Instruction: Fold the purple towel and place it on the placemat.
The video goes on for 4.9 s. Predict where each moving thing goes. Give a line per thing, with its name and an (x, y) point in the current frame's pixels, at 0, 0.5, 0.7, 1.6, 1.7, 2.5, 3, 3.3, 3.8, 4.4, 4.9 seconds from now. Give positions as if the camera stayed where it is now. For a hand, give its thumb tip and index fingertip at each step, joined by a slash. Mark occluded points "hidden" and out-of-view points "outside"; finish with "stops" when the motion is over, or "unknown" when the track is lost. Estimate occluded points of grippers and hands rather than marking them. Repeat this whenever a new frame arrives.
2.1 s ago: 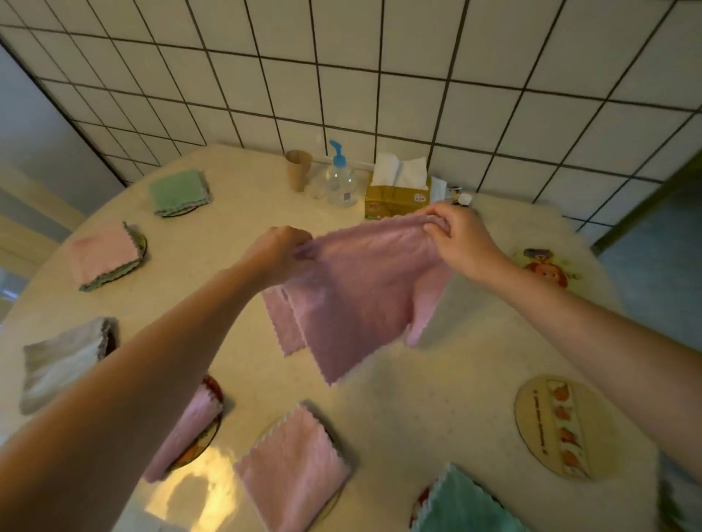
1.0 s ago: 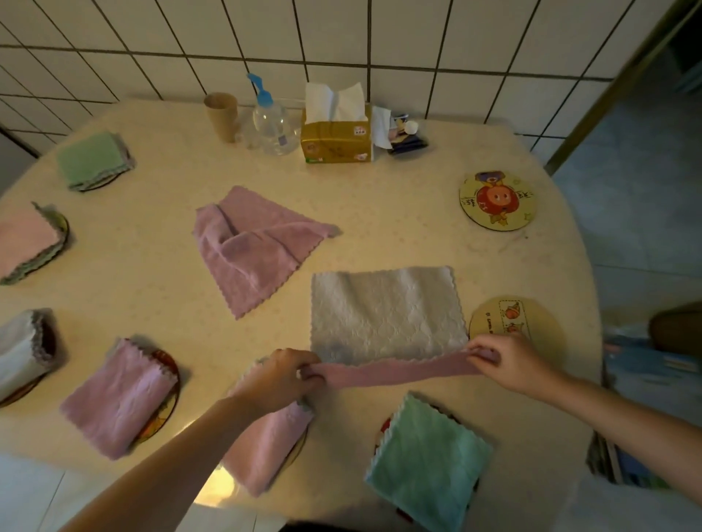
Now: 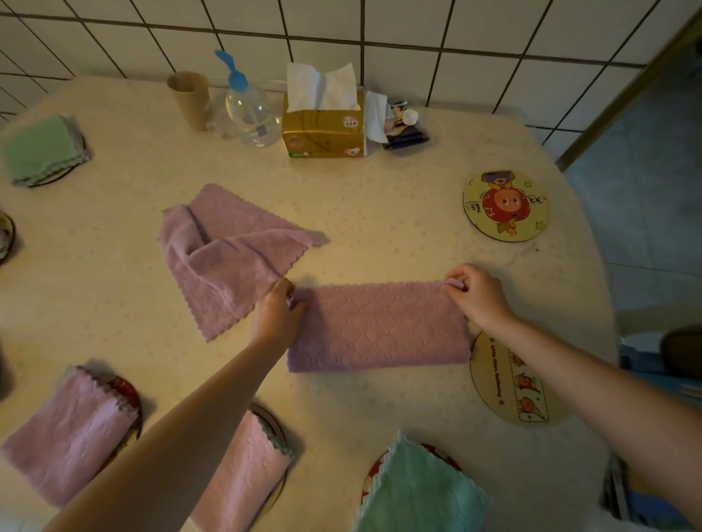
purple towel: (380, 326) (379, 324) (373, 313) (373, 309) (373, 311) (360, 396) (348, 401) (342, 387) (332, 361) (329, 351) (321, 353)
left hand: (302, 300)/(294, 296) (301, 299)/(298, 294) (293, 285)/(285, 274) (317, 382)/(317, 334) (310, 382)/(305, 335) (361, 435)/(373, 398) (346, 453)/(349, 413) (316, 403)/(320, 417) (311, 365)/(311, 371) (293, 325)/(288, 334) (321, 383)/(317, 331)
right hand: (445, 285)/(449, 280) (444, 285)/(451, 287) (443, 277)/(454, 274) (459, 359)/(417, 339) (457, 361)/(416, 338) (411, 431)/(382, 415) (423, 403)/(377, 397) (399, 419)/(377, 387) (359, 323)/(368, 327) (351, 301)/(364, 310) (359, 347)/(384, 330)

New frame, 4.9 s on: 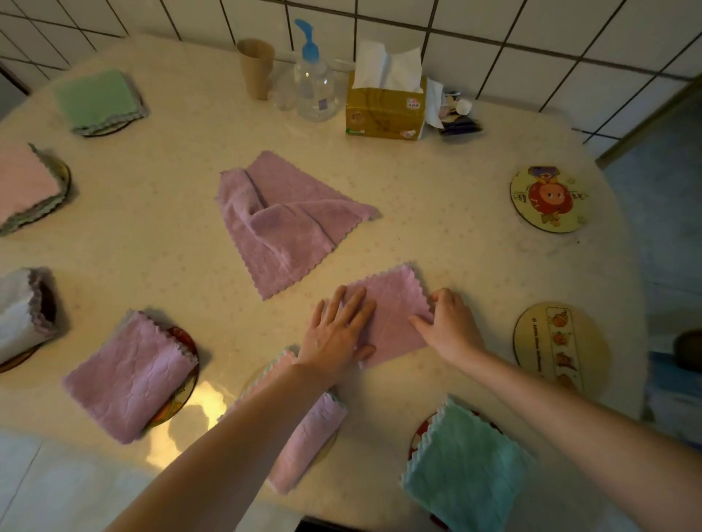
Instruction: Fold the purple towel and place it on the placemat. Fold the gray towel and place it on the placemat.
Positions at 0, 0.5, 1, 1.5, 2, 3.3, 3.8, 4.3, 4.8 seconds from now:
purple towel: (386, 314) (386, 320) (460, 324) (541, 349) (539, 344) (561, 351) stops
gray towel with purple reverse: (285, 219) (285, 219) (285, 219) (285, 219) (285, 219) (285, 216) (286, 182) (381, 194) (417, 304)
left hand: (374, 347)/(372, 298) (364, 312)/(357, 280) (489, 351)/(467, 338) (576, 391)/(578, 397) (574, 393)/(550, 378) (278, 297)/(276, 271) (238, 215)/(240, 214) (315, 249)/(303, 233) (377, 379)/(378, 364)
right hand: (411, 316)/(434, 303) (409, 325)/(417, 328) (522, 309)/(522, 297) (571, 313)/(573, 306) (571, 306)/(574, 297) (382, 222)/(343, 196) (355, 149)/(348, 152) (474, 175)/(460, 165) (517, 327)/(499, 323)

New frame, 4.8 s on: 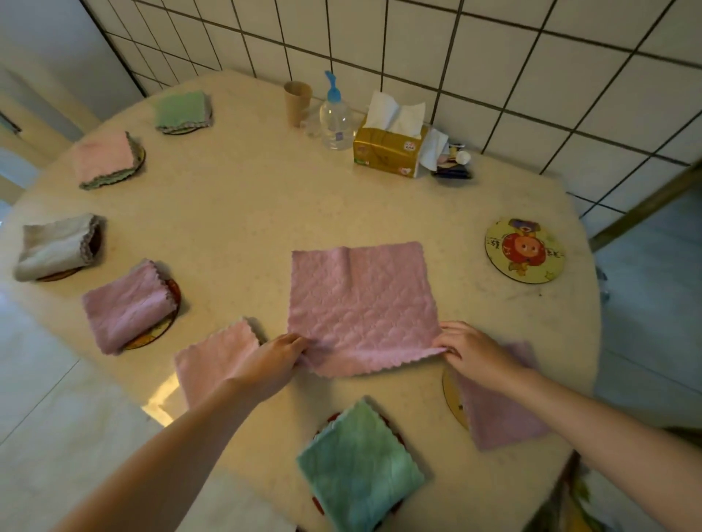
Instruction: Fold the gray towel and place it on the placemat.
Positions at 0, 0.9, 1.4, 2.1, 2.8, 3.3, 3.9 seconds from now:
gray towel with purple reverse: (363, 309) (360, 279) (361, 278) (359, 271) (360, 277) (361, 274) (352, 301)
left hand: (305, 360)/(311, 349) (291, 269)/(293, 273) (292, 260)/(287, 263) (351, 314)/(357, 284) (323, 346)/(308, 311) (325, 331)/(312, 294) (365, 360)/(362, 328)
right hand: (444, 350)/(432, 345) (423, 254)/(421, 260) (417, 248)/(425, 247) (393, 285)/(383, 267) (444, 322)/(406, 303) (448, 310)/(419, 299) (391, 359)/(363, 349)

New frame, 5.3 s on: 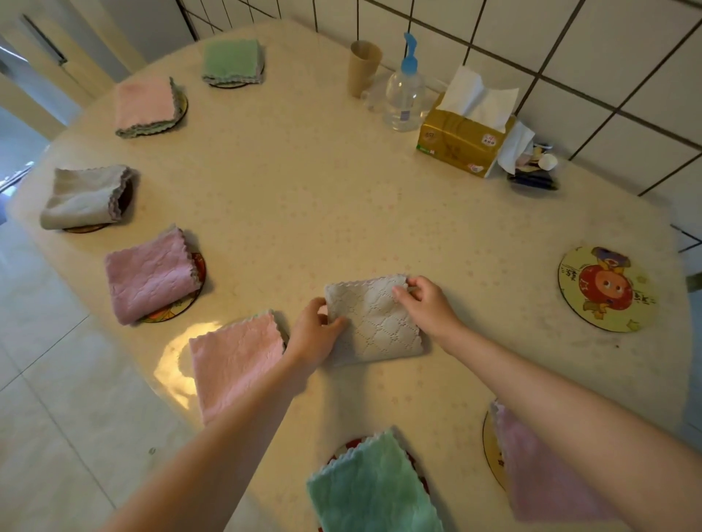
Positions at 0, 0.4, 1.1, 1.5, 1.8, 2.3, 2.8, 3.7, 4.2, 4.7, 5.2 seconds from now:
purple towel: (543, 474) (543, 474) (543, 474) (543, 474) (543, 474) (543, 474) (543, 474) (552, 458) (551, 457) (540, 440) (546, 449)
gray towel with purple reverse: (373, 319) (375, 316) (375, 317) (369, 326) (390, 335) (575, 337) (600, 274) stops
left hand: (346, 317)/(339, 306) (342, 312)/(340, 287) (361, 351)/(366, 292) (348, 308)/(342, 280) (377, 344)/(361, 328) (576, 371)/(562, 369) (598, 297)/(593, 304) (521, 397)/(499, 382) (537, 451)/(511, 453) (543, 464)/(521, 447) (553, 480)/(539, 477)
right hand: (392, 289)/(399, 287) (397, 280)/(408, 284) (393, 340)/(425, 334) (383, 346)/(408, 345) (428, 350)/(441, 339) (631, 318)/(631, 307) (643, 239)/(646, 232) (659, 273)/(662, 260) (642, 268)/(641, 273) (639, 287)/(627, 277) (642, 295)/(632, 284)

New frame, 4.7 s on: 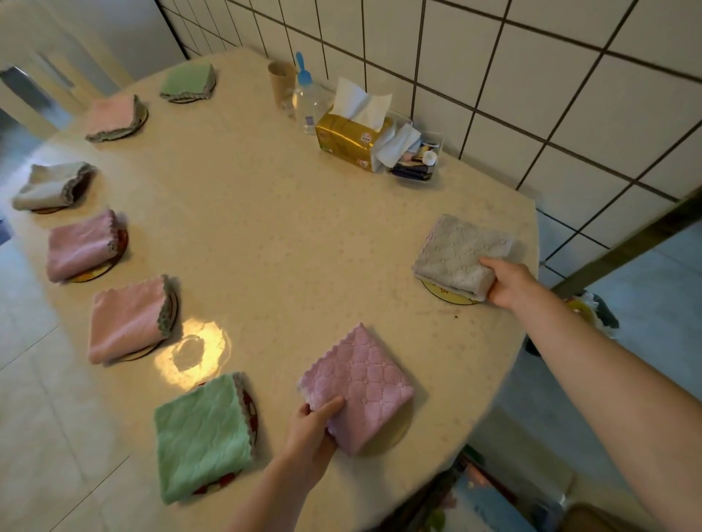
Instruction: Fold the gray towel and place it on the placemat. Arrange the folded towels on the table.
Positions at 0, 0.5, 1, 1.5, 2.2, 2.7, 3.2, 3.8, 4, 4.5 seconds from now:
purple towel: (358, 388) (359, 394) (360, 395) (390, 389) stops
gray towel with purple reverse: (463, 258) (462, 259) (467, 261) (483, 259) stops
green towel: (203, 435) (203, 435) (203, 435) (203, 435) (204, 434) (182, 435) (186, 429) (208, 434) (216, 434) (223, 424)
left hand: (346, 404)/(342, 394) (353, 418)/(346, 417) (336, 424)/(322, 430) (185, 399)/(181, 395) (110, 346)/(111, 346) (90, 341)/(103, 318) (100, 315)/(117, 309) (115, 305)/(128, 295) (116, 300)/(119, 291) (81, 284)/(81, 275)
right hand: (474, 262)/(475, 256) (477, 269)/(480, 263) (493, 280)/(521, 281) (308, 355)/(315, 340) (224, 407)/(243, 405) (207, 426)/(212, 417) (206, 433)/(212, 425) (217, 441)/(233, 432) (221, 434)/(245, 438) (180, 358)/(197, 348)

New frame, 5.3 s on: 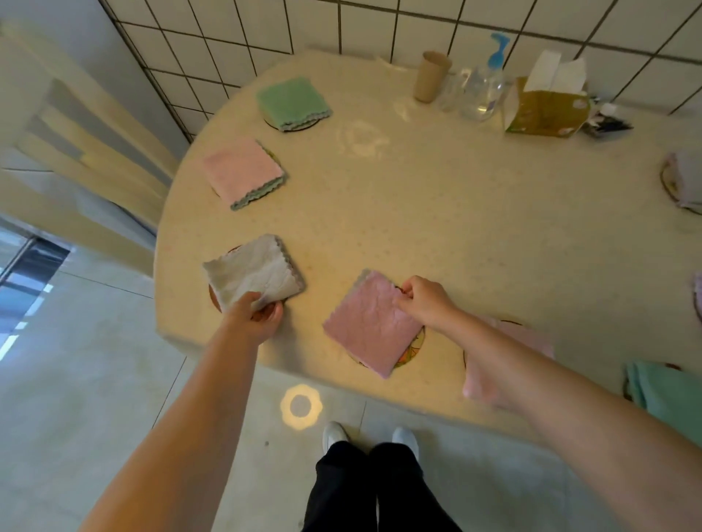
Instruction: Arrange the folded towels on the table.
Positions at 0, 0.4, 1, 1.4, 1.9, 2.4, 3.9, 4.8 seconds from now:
pink towel with green reverse: (244, 172) (244, 172) (244, 172) (244, 172) (244, 172) (244, 172) (239, 172) (235, 159)
left hand: (265, 290)/(271, 298) (259, 281)/(258, 287) (244, 296)/(242, 287) (241, 305)/(239, 291) (240, 307)/(227, 314) (199, 272)/(175, 273) (281, 100)/(276, 104) (267, 98)/(283, 90)
right hand: (395, 298)/(403, 295) (377, 302)/(397, 304) (403, 336)/(395, 325) (393, 333)/(384, 320) (406, 338)/(411, 345) (396, 266)/(396, 270) (239, 156)/(252, 149) (246, 148)/(247, 151)

